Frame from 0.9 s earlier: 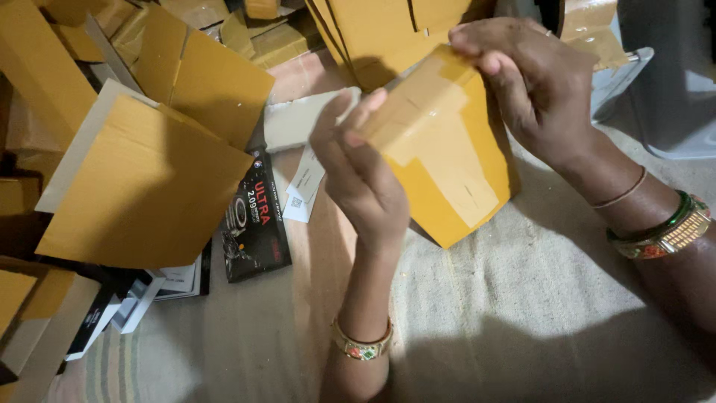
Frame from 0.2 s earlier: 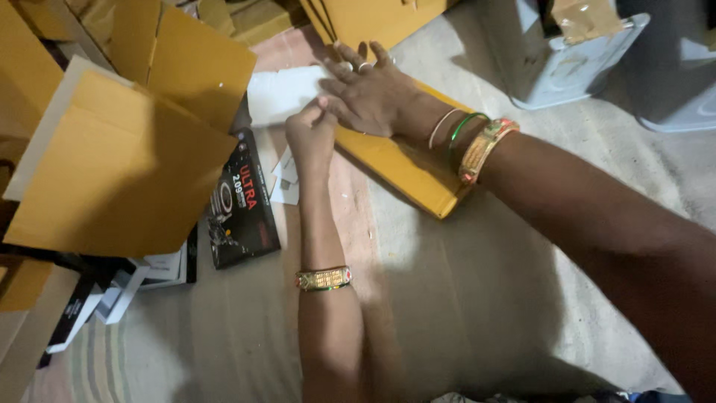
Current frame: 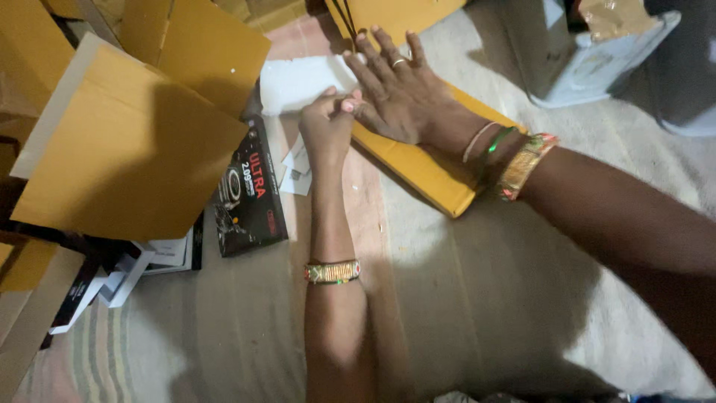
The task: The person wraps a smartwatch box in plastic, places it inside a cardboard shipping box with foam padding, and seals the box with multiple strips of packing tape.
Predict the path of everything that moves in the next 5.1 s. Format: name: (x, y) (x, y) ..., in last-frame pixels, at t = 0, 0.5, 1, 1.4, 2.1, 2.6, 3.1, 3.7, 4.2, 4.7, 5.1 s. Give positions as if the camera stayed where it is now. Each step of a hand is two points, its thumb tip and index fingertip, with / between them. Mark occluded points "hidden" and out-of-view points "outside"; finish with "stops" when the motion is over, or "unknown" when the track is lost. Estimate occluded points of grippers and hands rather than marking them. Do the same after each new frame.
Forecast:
yellow cardboard shipping box with taped seams: (431, 151) (444, 147) (489, 140) (489, 140) (489, 140) (487, 152) (664, 184) (468, 165) (438, 196) (400, 218) (399, 215)
strip of brown packing tape: hidden hidden outside (617, 14) (630, 109) (689, 93) outside outside (441, 167) (426, 150) (426, 149)
left hand: (347, 101)/(353, 99) (356, 94)/(349, 97) (556, 91)/outside (539, 46)/outside (522, 118)/(500, 67) (473, 179)/(489, 132) (523, 127)/(518, 2) (447, 137)/(421, 91) (450, 154)/(425, 119) (454, 168)/(429, 120) (456, 167)/(429, 121)
right hand: (348, 105)/(351, 50) (437, 154)/(449, 81) (613, 1)/(640, 24) (636, 13)/(659, 22) (659, 118)/(669, 123) outside outside outside (476, 158)/(478, 131) (465, 135)/(466, 106) (461, 138)/(470, 114)

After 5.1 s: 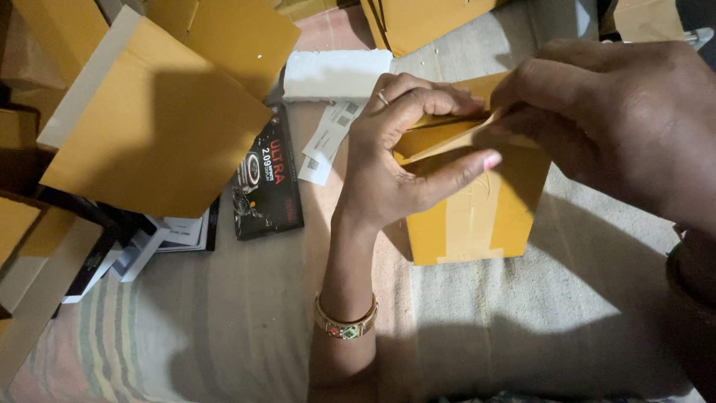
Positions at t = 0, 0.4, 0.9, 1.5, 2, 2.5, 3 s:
yellow cardboard shipping box with taped seams: (472, 185) (472, 183) (489, 173) (492, 156) (484, 155) (493, 152) (494, 151)
strip of brown packing tape: (461, 141) (465, 128) (467, 122) (464, 112) (462, 106) (462, 110) (460, 104)
left hand: (491, 160)/(469, 113) (478, 141)/(465, 110) (475, 143)/(461, 116) (463, 127)/(450, 93) (393, 103)/(344, 46) (448, 126)/(442, 107) (396, 135)/(413, 89)
right hand: (499, 131)/(509, 108) (511, 128)/(524, 94) (485, 168)/(484, 107) (477, 147)/(478, 106) (467, 150)/(444, 130) (477, 127)/(477, 88) (509, 96)/(503, 80)

